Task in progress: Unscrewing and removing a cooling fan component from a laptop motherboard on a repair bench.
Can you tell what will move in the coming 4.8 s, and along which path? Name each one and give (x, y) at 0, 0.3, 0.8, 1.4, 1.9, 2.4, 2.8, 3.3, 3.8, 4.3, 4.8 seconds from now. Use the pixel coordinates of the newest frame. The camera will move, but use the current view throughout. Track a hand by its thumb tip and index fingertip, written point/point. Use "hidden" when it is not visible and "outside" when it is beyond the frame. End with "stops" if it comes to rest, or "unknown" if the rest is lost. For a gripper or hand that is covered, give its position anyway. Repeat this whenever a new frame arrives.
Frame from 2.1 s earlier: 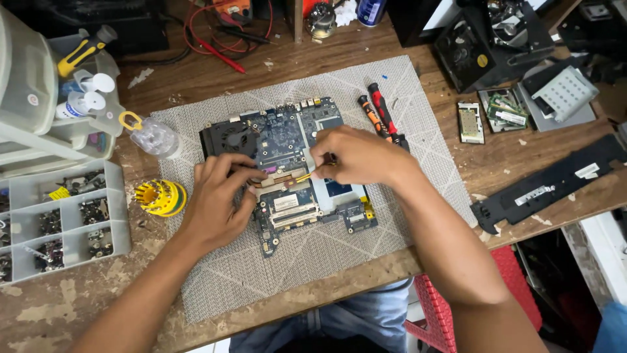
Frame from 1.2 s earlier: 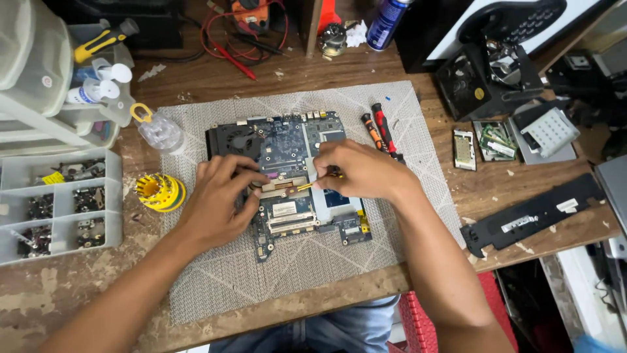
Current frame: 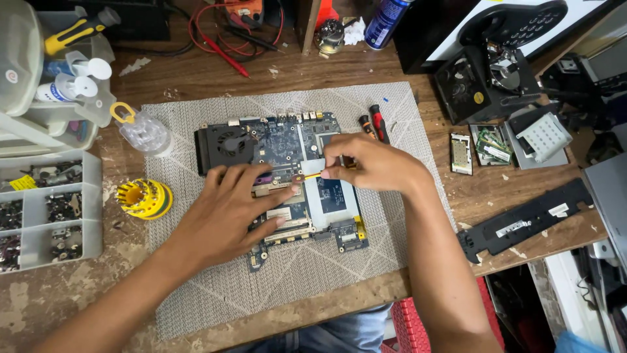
laptop motherboard with cooling fan: (288, 187) (288, 187) (288, 187) (288, 187) (288, 187) (288, 187) (288, 187) (288, 187) (288, 187) (290, 186) (310, 204)
yellow toothbrush: (328, 173) (322, 176) (305, 178) (318, 174) (313, 174) (312, 171) (307, 185) (310, 188) (320, 161) (322, 160) (378, 169)
left hand: (282, 221)/(296, 193) (280, 227)/(292, 189) (280, 227)/(290, 189) (279, 226)/(290, 192) (279, 220)/(273, 178) (270, 216)/(271, 178) (255, 206)/(265, 176) (219, 187)/(227, 153) (221, 194)/(200, 128) (229, 188)/(203, 125) (257, 211)/(242, 154)
right hand: (326, 174)/(325, 178) (315, 183)/(326, 183) (302, 183)/(311, 184) (316, 180)/(321, 181) (309, 182)/(322, 182) (312, 174)/(318, 176) (309, 188)/(314, 189) (311, 191)/(316, 193) (320, 172)/(325, 164) (321, 170)/(319, 163) (372, 153)/(375, 153)

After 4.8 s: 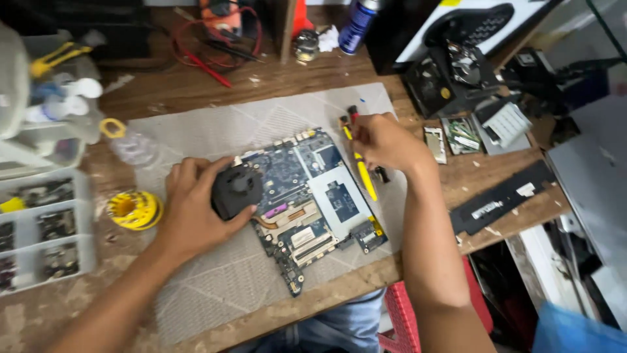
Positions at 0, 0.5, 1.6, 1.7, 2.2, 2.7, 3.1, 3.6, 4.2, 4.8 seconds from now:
laptop motherboard with cooling fan: (299, 204) (303, 211) (298, 217) (299, 218) (299, 218) (298, 218) (295, 214) stops
orange and black screwdriver: (349, 126) (353, 139) (244, 149) (243, 148) (231, 145) (222, 154) (217, 152) (215, 139) (215, 140) (218, 136)
left hand: (249, 213)/(231, 160) (256, 225)/(239, 179) (245, 238)/(233, 185) (246, 238)/(232, 185) (247, 238)/(233, 187) (250, 232)/(231, 182) (249, 224)/(230, 177) (242, 212)/(228, 162) (247, 206)/(229, 161) (245, 208)/(234, 165)
right hand: (353, 150)/(356, 150) (355, 153)/(354, 146) (277, 160)/(280, 128) (273, 162)/(274, 131) (262, 160)/(260, 128) (245, 172)/(234, 143) (247, 167)/(232, 133) (242, 154)/(228, 116) (252, 152)/(242, 114) (249, 150)/(245, 110)

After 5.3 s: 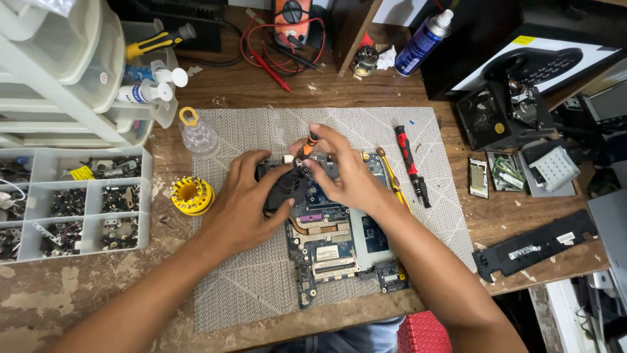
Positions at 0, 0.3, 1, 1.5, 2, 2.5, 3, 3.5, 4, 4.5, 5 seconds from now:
orange and black screwdriver: (308, 148) (305, 148) (310, 143) (315, 147) (314, 144) (310, 143) (314, 145) (320, 138) (330, 135) (324, 139) (329, 137)
left hand: (287, 205)/(287, 169) (286, 205)/(286, 169) (287, 205)/(287, 168) (286, 205)/(287, 167) (287, 205)/(287, 168) (286, 205)/(287, 169) (286, 205)/(286, 168) (286, 206)/(287, 168) (289, 191)/(287, 173) (286, 187)/(289, 183) (254, 184)/(264, 178)
right hand: (303, 166)/(306, 124) (304, 163)/(307, 124) (305, 157)/(317, 119) (303, 163)/(320, 125) (311, 158)/(330, 126) (304, 162)/(318, 121) (304, 160)/(326, 119) (312, 155)/(334, 114) (327, 147)/(371, 99) (317, 157)/(360, 103) (321, 154)/(364, 105)

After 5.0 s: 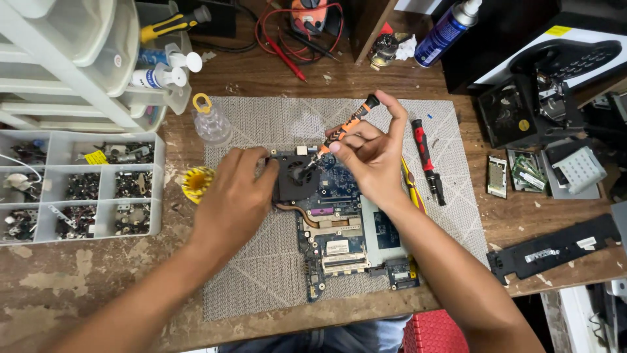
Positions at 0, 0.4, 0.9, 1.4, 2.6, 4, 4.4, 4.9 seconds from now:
orange and black screwdriver: (344, 129) (345, 127) (342, 129) (341, 129) (416, 149) (414, 156) stops
red and black screwdriver: (424, 151) (424, 151) (424, 151) (424, 151) hidden (443, 154) stops
left hand: (265, 176)/(276, 170) (237, 166)/(237, 167) (230, 184)/(228, 187) (222, 185)/(222, 187) (360, 197)/(364, 193) (389, 170)/(405, 171) (381, 179)/(395, 177) (352, 187)/(358, 176)
right hand: (335, 147)/(382, 97) (332, 146)/(379, 93) (332, 149)/(374, 96) (331, 149)/(373, 96) (419, 168)/(413, 135) (453, 176)/(441, 162) (457, 171)/(451, 160) (453, 161)/(448, 151)

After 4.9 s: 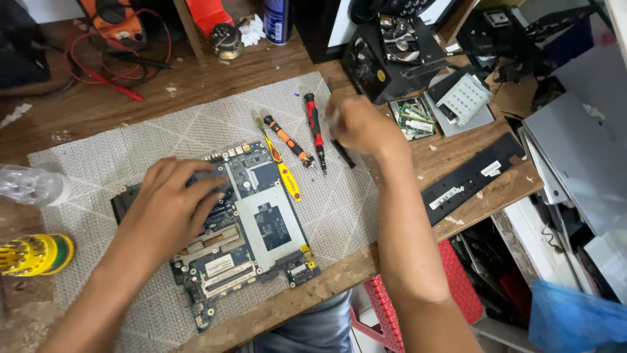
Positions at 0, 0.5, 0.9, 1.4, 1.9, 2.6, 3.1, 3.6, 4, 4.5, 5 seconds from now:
red and black screwdriver: (315, 129) (326, 144) (323, 149) (324, 135) stops
yellow screwdriver bit holder: (37, 255) (37, 255) (37, 255) (37, 255) (14, 269) (12, 271) (22, 265) (31, 264) (44, 259) (19, 267) (46, 259)
clear plastic cap with yellow loop: (31, 186) (31, 186) (31, 186) (31, 186) (31, 186) (31, 186) (31, 186) outside outside (21, 252) (73, 232)
left hand: (218, 197)/(221, 184) (217, 206)/(218, 196) (217, 206)/(218, 199) (98, 263)/(84, 226) (26, 293)/(18, 242) (26, 291)/(18, 242) (38, 295)/(16, 240) (44, 292)/(17, 243) (55, 287)/(28, 248) (52, 289)/(30, 242) (80, 272)/(37, 237)
right hand: (332, 133)/(328, 124) (324, 133)/(323, 103) (323, 130)/(315, 129) (222, 154)/(217, 151) (9, 275)/outside (34, 268)/(16, 281) outside outside outside (15, 287)/outside (69, 279)/(25, 215)

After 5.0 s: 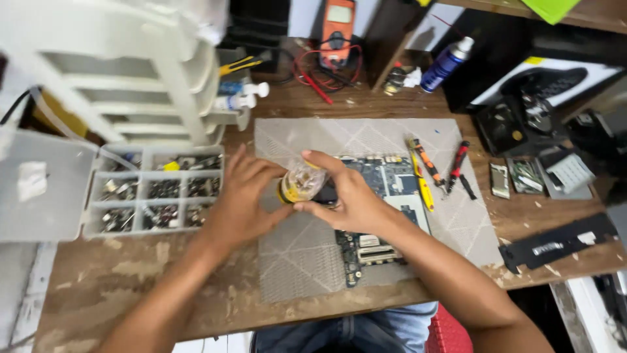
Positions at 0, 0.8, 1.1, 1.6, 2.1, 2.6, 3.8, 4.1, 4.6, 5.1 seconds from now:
yellow toothbrush: (420, 178) (420, 178) (420, 178) (420, 178) (420, 173) (388, 157) (425, 185) stops
orange and black screwdriver: (428, 164) (428, 164) (428, 164) (428, 164) (428, 164) (428, 164) (428, 158) (428, 132) (340, 135) (343, 144)
yellow screwdriver bit holder: (292, 190) (469, 121) stops
clear plastic cap with yellow loop: (307, 178) (477, 104) (482, 102) (490, 103) stops
left hand: (293, 209)/(287, 174) (420, 174)/(433, 145) (426, 176)/(435, 145) (401, 191)/(412, 163) (357, 192)/(358, 146) (350, 189)/(356, 141) (332, 209)/(337, 162) (337, 209)/(337, 151) (276, 163)/(288, 156) (311, 196)/(309, 170)
right hand: (303, 208)/(307, 155) (465, 120)/(496, 83) (464, 120)/(501, 88) (441, 149)/(446, 145) (415, 175)/(420, 174) (393, 160)/(387, 160) (427, 160)/(432, 163) (423, 146)/(429, 128) (340, 146)/(356, 102) (339, 153)/(362, 123)

